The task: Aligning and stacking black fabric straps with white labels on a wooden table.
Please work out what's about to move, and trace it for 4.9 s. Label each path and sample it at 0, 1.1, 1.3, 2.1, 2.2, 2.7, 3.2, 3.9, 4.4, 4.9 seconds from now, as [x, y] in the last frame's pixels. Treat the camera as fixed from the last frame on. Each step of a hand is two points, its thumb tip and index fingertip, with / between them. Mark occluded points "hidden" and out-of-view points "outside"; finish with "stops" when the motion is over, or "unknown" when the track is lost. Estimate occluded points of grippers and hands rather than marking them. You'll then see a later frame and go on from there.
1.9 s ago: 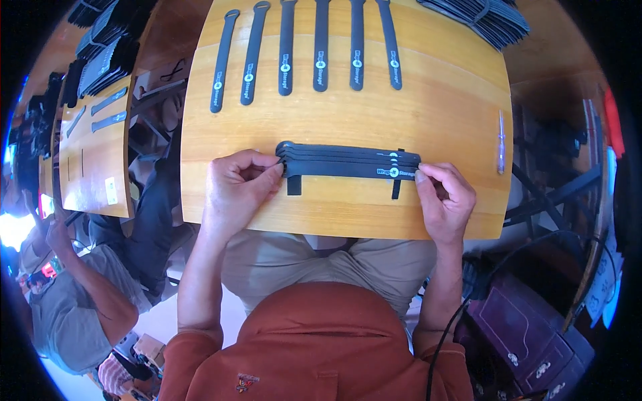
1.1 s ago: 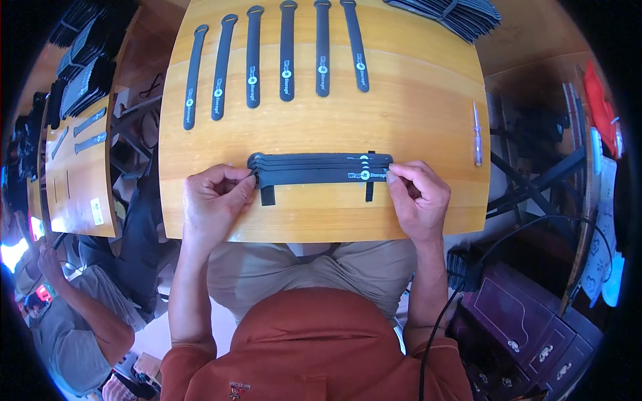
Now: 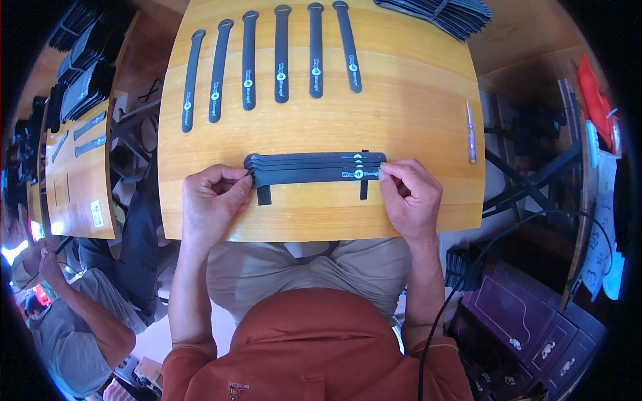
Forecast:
black fabric strap with white label: [349, 45] [349, 45] [349, 45] [349, 45] [349, 45] [349, 45] [372, 54] [426, 131] [325, 313] [335, 268]
left hand: [249, 178]/[249, 179] [253, 173]/[253, 173] [252, 171]/[252, 171] [276, 204]/[270, 163] [275, 211]/[271, 167] [258, 213]/[254, 169] [259, 216]/[255, 171] [258, 212]/[253, 169] [370, 317]/[375, 256] [285, 245]/[290, 238]
right hand: [386, 173]/[384, 167] [382, 176]/[383, 168] [336, 186]/[339, 163] [283, 207]/[292, 163] [288, 210]/[296, 164] [361, 142]/[369, 122] [368, 98]/[375, 94] [431, 178]/[435, 177] [389, 291]/[398, 290] [395, 244]/[400, 234]

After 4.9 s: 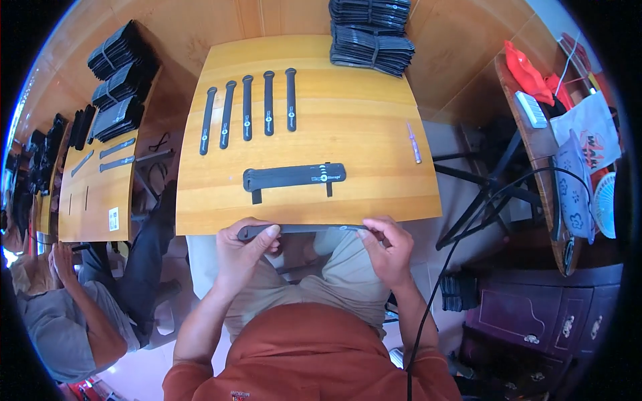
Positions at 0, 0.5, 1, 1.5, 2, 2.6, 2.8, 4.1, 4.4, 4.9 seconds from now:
black fabric strap with white label: [306, 229] [301, 206] [298, 190] stops
left hand: [271, 227]/[276, 225] [252, 209]/[254, 210] [248, 198]/[250, 197] stops
right hand: [362, 231]/[364, 222] [359, 207]/[359, 203] [354, 190]/[354, 184] [350, 182]/[349, 176] stops

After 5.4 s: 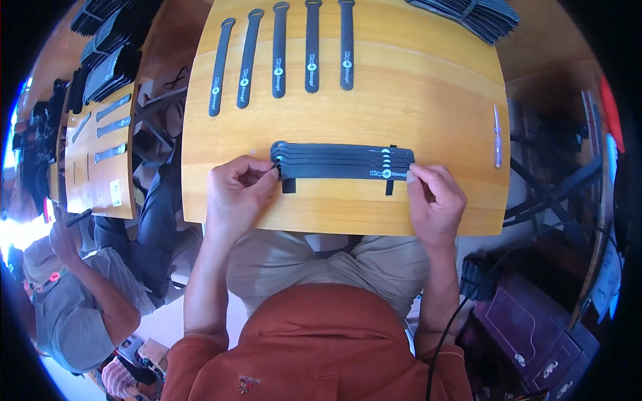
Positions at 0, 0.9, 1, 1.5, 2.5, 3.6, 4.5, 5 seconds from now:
black fabric strap with white label: [347, 43] [347, 43] [347, 43] [347, 43] [347, 43] [351, 36] [290, 260] [328, 209]
left hand: [274, 171]/[273, 173] [273, 167]/[272, 168] [276, 167]/[274, 166] [278, 163]/[274, 160] [303, 207]/[292, 159] [292, 206]/[283, 160] [251, 209]/[264, 202] [267, 195]/[270, 186]
right hand: [413, 177]/[414, 170] [411, 174]/[411, 165] [412, 177]/[413, 164] [314, 204]/[327, 159] [340, 202]/[356, 159] [363, 83]/[370, 79] [373, 274]/[373, 276] [408, 210]/[406, 201]

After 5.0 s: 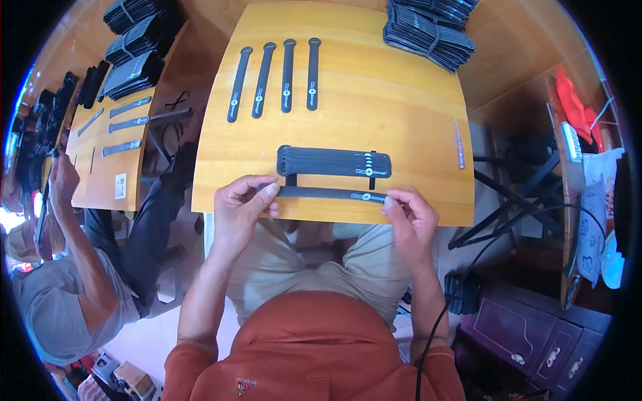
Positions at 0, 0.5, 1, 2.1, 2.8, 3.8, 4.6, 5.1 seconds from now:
black fabric strap with white label: [326, 193] [331, 175] stops
left hand: [273, 187]/[276, 181] [278, 175]/[279, 173] stops
right hand: [389, 203]/[387, 196] [391, 183]/[391, 177] stops

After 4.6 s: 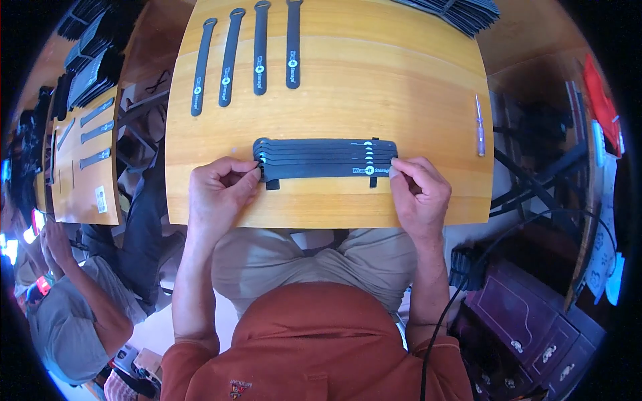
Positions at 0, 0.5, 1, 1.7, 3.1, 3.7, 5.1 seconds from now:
black fabric strap with white label: [293, 42] [293, 42] [293, 42] [293, 42] [293, 42] [293, 42] [308, 265]
left hand: [256, 171]/[257, 170] [260, 170]/[261, 168] [259, 169]/[260, 167] [259, 167]/[261, 165] [281, 200]/[277, 156] [272, 200]/[266, 156] [289, 221]/[314, 211]
right hand: [397, 172]/[394, 163] [398, 171]/[397, 163] [396, 170]/[395, 162] [395, 168]/[394, 160] [311, 203]/[322, 162] [334, 147]/[340, 120] [384, 267]/[386, 270]

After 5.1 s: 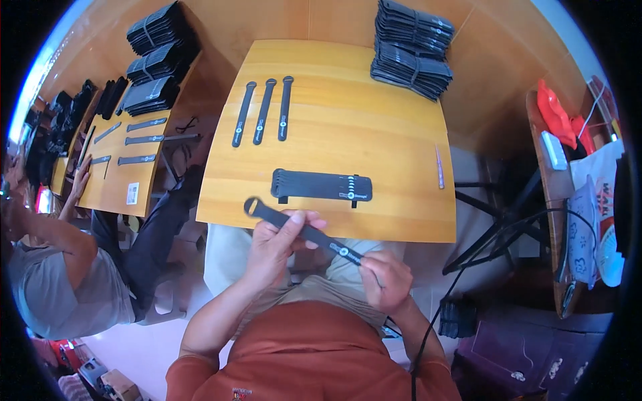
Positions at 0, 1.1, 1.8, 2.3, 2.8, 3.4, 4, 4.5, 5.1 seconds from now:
black fabric strap with white label: [306, 232] [318, 211] [324, 198] stops
left hand: [296, 212]/[313, 213] [267, 211]/[272, 208] [271, 194]/[272, 195] stops
right hand: [364, 265]/[364, 262] [374, 219]/[374, 213] [375, 207]/[374, 199] stops

